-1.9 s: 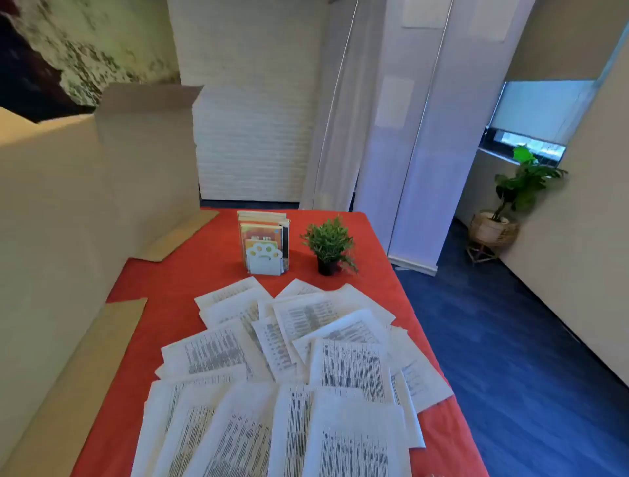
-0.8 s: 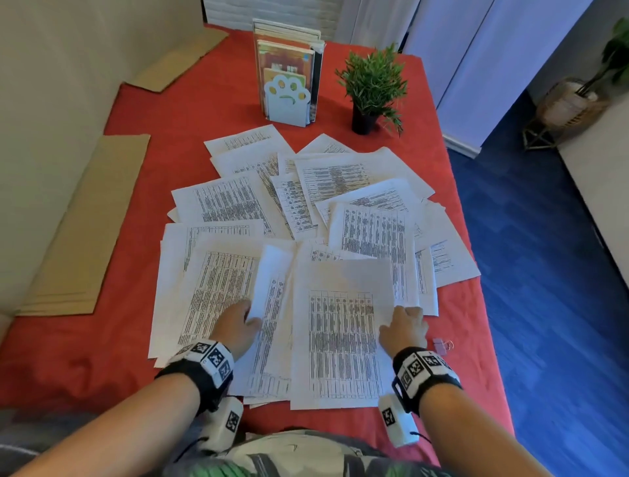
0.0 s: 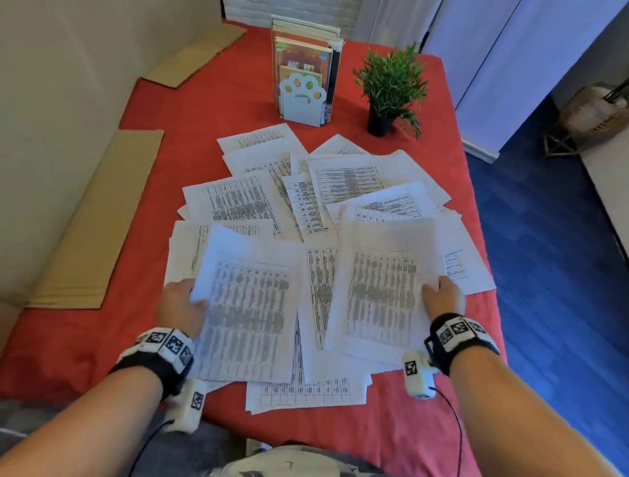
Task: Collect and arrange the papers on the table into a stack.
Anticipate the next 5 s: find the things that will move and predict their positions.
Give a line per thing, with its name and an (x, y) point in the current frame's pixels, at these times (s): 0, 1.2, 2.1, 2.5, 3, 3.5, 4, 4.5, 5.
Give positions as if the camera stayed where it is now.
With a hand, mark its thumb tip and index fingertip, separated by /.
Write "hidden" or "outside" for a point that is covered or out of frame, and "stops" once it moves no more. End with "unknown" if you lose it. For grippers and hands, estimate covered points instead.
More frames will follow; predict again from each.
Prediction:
stack of printed papers: (383, 290) (312, 317) (306, 327) (326, 339) (334, 360) (301, 353) (308, 271) (364, 287) (355, 290)
left hand: (201, 301)/(196, 290) (199, 312)/(187, 313) (220, 319)/(216, 303) (260, 315)/(246, 310) (252, 317)/(261, 303) (249, 305)/(250, 280) (235, 242)/(245, 220) (293, 262)/(272, 228) (283, 262)/(276, 225)
right hand: (428, 289)/(428, 289) (366, 314)/(367, 298) (360, 309)/(358, 302) (382, 332)/(377, 315) (376, 342)/(379, 331) (353, 338)/(358, 314) (341, 289)/(354, 258) (375, 293)/(386, 253) (368, 295)/(372, 272)

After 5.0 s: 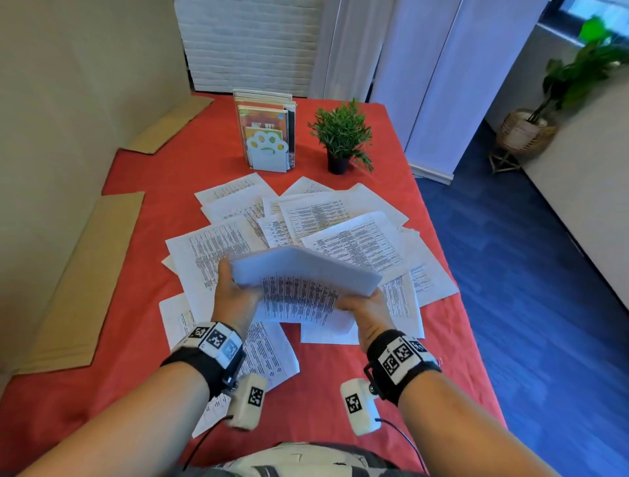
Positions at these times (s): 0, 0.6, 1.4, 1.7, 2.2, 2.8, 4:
stack of printed papers: (303, 285) (313, 282) (235, 312) (226, 313) (225, 313) (220, 315) (401, 276)
stack of printed papers: (362, 244) (362, 244) (331, 241) (314, 241) (299, 235) (270, 236) (270, 236)
left hand: (261, 290)/(252, 258) (275, 296)/(271, 280) (197, 331)/(197, 318) (189, 333)/(190, 319) (190, 336)/(188, 321) (187, 340)/(188, 326) (231, 330)/(218, 321)
right hand: (339, 308)/(340, 287) (341, 270)/(342, 269) (376, 284)/(377, 265) (377, 285)/(394, 269) (346, 263)/(360, 245) (327, 275)/(323, 251) (391, 279)/(383, 262)

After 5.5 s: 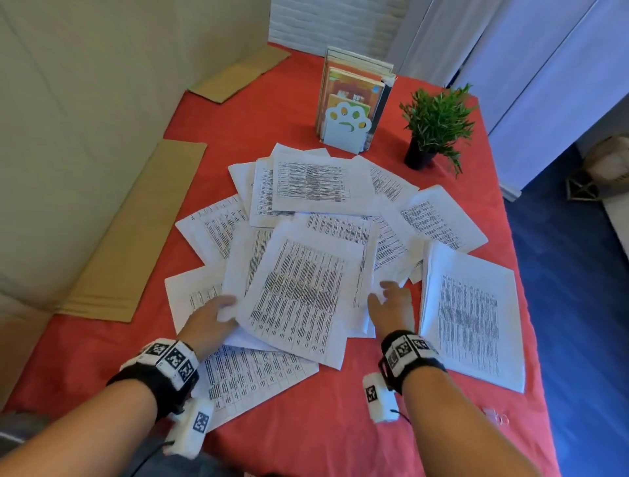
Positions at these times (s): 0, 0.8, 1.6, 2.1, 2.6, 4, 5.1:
stack of printed papers: (300, 293) (282, 300) (253, 345) (225, 320) (295, 315) (309, 332) (373, 290)
left hand: (235, 323)/(236, 299) (235, 292)/(228, 290) (198, 324)/(207, 302) (158, 303)/(160, 289) (249, 278)/(252, 291) (266, 320)/(250, 296) (339, 310)/(326, 256)
right hand: (373, 297)/(373, 294) (393, 290)/(404, 279) (394, 308)/(387, 303) (446, 315)/(438, 306) (340, 318)/(337, 305) (358, 327)/(351, 316) (415, 325)/(440, 290)

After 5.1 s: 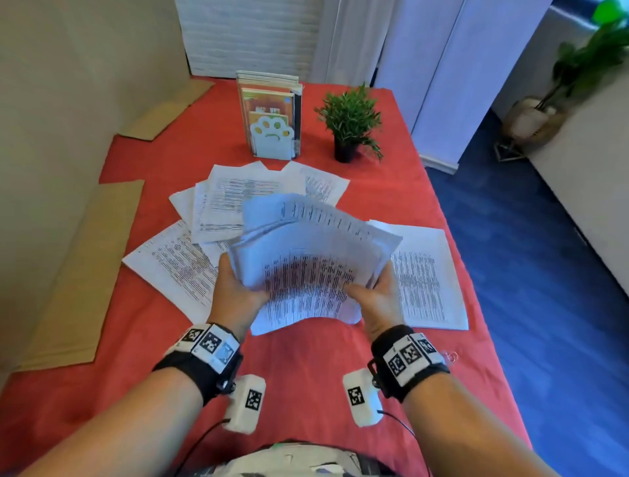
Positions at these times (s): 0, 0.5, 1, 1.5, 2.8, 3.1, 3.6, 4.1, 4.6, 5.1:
stack of printed papers: (310, 270) (308, 281) (303, 283) (306, 280) (425, 267) (414, 264) stops
stack of printed papers: (251, 189) (251, 189) (251, 189) (251, 189) (251, 189) (251, 189) (251, 189) (251, 189) (237, 247) (244, 268)
left hand: (277, 292)/(254, 248) (272, 237)/(244, 233) (267, 251)/(231, 230) (270, 278)/(262, 253) (248, 307)/(244, 298) (225, 307)/(220, 299) (188, 291)/(175, 287) (152, 300)/(165, 281) (169, 251)/(170, 269) (162, 300)/(171, 275)
right hand: (344, 288)/(357, 253) (348, 304)/(348, 279) (342, 292)/(345, 271) (344, 284)/(355, 272) (430, 300)/(429, 298) (390, 316)/(394, 316) (301, 261)/(291, 248) (279, 245)/(269, 229) (255, 282)/(241, 289) (313, 233)/(316, 205)

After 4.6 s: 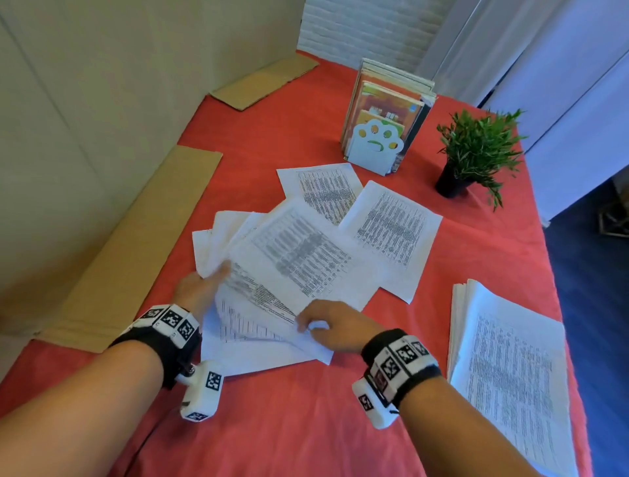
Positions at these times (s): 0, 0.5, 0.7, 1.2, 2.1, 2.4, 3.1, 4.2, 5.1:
stack of printed papers: (300, 264) (300, 290) (297, 305) (302, 327) (311, 355) (351, 353) (343, 382) (341, 391) (339, 374)
left hand: (232, 258)/(225, 274) (206, 310)/(225, 283) (195, 308)/(219, 284) (184, 318)/(212, 292) (222, 326)/(219, 311) (260, 341)/(249, 317) (286, 387)/(288, 350) (278, 390)/(247, 428) (244, 357)/(241, 338)
right hand: (318, 329)/(298, 331) (395, 280)/(407, 245) (386, 267)/(398, 226) (361, 249)/(385, 221) (438, 247)/(442, 256) (421, 403)/(429, 419) (427, 419)/(430, 393) (406, 406)/(409, 404) (407, 379)/(412, 389)

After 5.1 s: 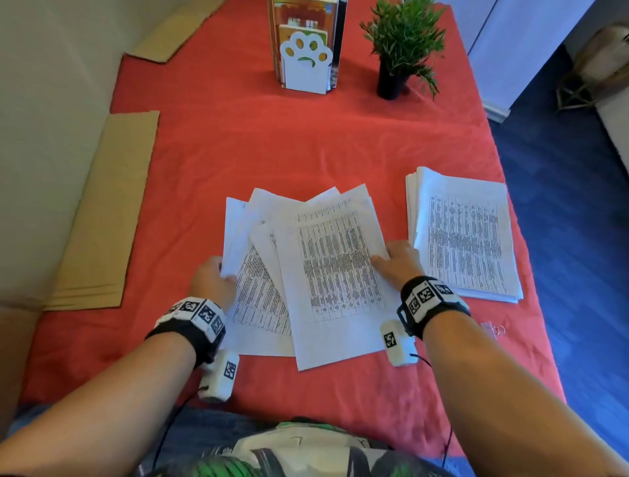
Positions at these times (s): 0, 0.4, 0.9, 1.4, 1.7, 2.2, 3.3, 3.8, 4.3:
stack of printed papers: (464, 235) (464, 235) (464, 235) (464, 235) (464, 235) (464, 235) (453, 235) (429, 232) hidden
stack of printed papers: (324, 278) (316, 275) (309, 283) (320, 257) (340, 209) (338, 228) (346, 270) (338, 250) (361, 283)
left hand: (231, 275)/(224, 264) (222, 285)/(228, 267) (258, 269)/(241, 254) (258, 255)/(259, 230) (275, 236)/(276, 207) (287, 256)/(280, 219) (302, 291)/(299, 283) (296, 281)/(298, 266) (316, 286)/(307, 275)
right hand: (372, 256)/(378, 263) (373, 266)/(375, 251) (362, 263)/(361, 273) (355, 274)/(367, 253) (383, 241)/(384, 217) (371, 266)/(374, 251) (478, 280)/(495, 277) (462, 269)/(463, 263) (425, 297)/(415, 285)

